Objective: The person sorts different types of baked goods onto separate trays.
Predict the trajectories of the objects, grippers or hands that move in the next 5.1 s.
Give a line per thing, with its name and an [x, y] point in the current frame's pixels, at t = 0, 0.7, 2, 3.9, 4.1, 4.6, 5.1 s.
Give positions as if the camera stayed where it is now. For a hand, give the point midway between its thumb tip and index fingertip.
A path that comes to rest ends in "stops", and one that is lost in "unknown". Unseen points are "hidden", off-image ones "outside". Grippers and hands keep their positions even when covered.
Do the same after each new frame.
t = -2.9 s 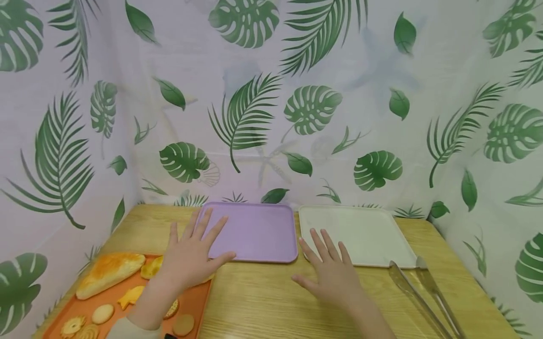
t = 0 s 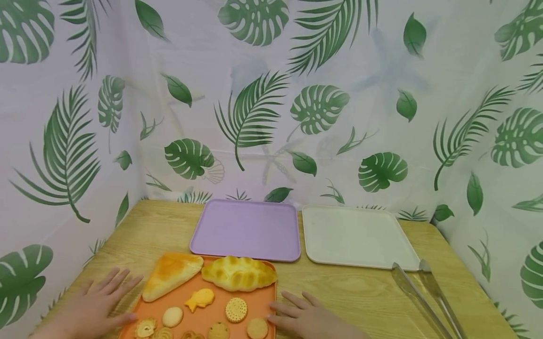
orange plastic tray: [206, 311] [250, 313] [310, 317] stops
metal tongs: [434, 303] [434, 303] [434, 303] hidden [442, 294] [437, 273] [408, 262]
left hand: [161, 284] [197, 297] [252, 295] [255, 289] unknown
right hand: [282, 318] [324, 320] [379, 312] unknown

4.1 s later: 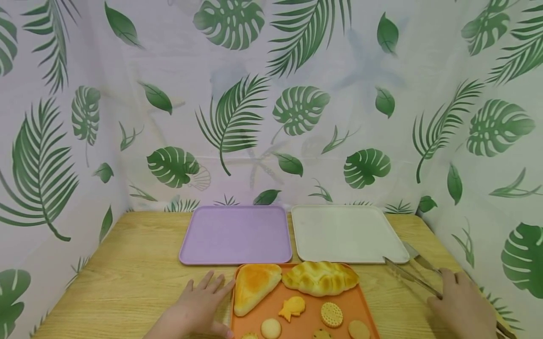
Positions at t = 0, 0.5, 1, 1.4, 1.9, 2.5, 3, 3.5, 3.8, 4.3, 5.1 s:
metal tongs: [428, 284] [421, 265] [393, 255] [377, 274] [381, 284] [379, 284] [379, 282] [382, 277] [385, 272] [371, 246] [313, 211]
long ridged bread roll: [321, 278] [321, 278] [321, 278] [321, 278] [321, 278] [320, 278] [320, 277] [323, 270] [325, 262] [310, 241] [263, 211]
right hand: [430, 274] [411, 251] [387, 242] [374, 256] [377, 267] [374, 268] [374, 269] [378, 264] [382, 258] [368, 235] [316, 204]

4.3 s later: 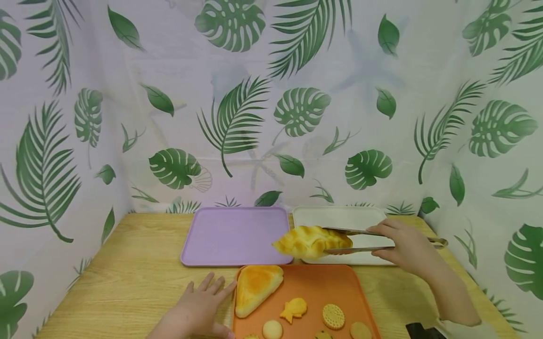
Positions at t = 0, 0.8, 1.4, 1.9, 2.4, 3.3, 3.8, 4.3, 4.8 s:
metal tongs: [373, 248] [315, 212] [277, 209] [261, 216] [259, 218] [289, 215] [312, 238] [314, 266] [306, 273]
long ridged bread roll: [311, 242] [264, 212] [237, 212] [227, 217] stops
left hand: [247, 297] [246, 299] [246, 309] stops
right hand: [369, 237] [318, 205] [289, 205] [273, 209] [271, 210] [297, 206] [314, 226] [314, 248] [306, 255]

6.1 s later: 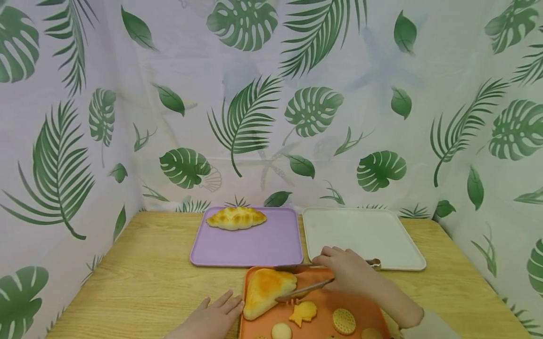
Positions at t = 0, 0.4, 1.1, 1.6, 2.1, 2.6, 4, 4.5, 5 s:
metal tongs: [318, 285] [319, 282] [329, 264] [320, 238] [311, 229] [308, 231] [351, 266] [354, 303] [348, 313]
triangular bread: [266, 289] [267, 289] [275, 266] [273, 237] [270, 231] [271, 233] [272, 237] stops
right hand: [321, 268] [323, 267] [332, 252] [324, 230] [317, 222] [316, 223] [350, 251] [353, 282] [346, 293]

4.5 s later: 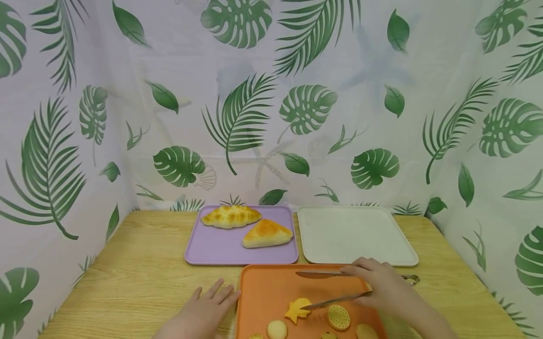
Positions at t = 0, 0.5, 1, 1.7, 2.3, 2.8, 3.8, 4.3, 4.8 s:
metal tongs: [349, 299] [342, 309] [338, 303] [343, 295] [335, 295] [338, 286] [345, 219] [335, 212] [334, 212]
fish-shaped cookie: [299, 308] [299, 308] [299, 308] [303, 300] [299, 299] [303, 288] [318, 217] [313, 209] [310, 215]
right hand: [347, 278] [340, 289] [337, 289] [341, 283] [335, 283] [339, 274] [346, 213] [337, 207] [338, 208]

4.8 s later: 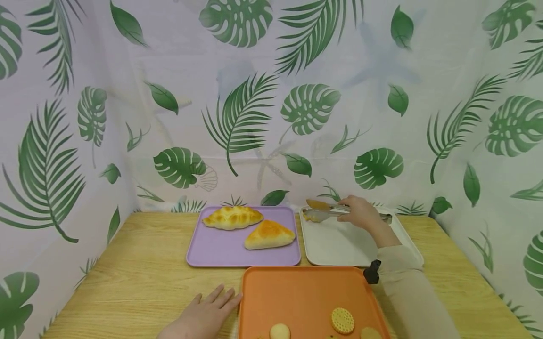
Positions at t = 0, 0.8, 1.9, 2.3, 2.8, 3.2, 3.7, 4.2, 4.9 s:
metal tongs: [337, 213] [367, 231] [389, 322] [383, 321] [379, 305] [373, 287] [358, 255] [347, 238] [344, 237]
round dotted biscuit: [342, 320] [342, 320] [342, 320] [343, 318] [340, 302] [335, 282] [323, 253] [318, 236] [320, 235]
right hand: [341, 208] [367, 221] [383, 301] [378, 302] [375, 290] [369, 274] [356, 245] [349, 230] [347, 229]

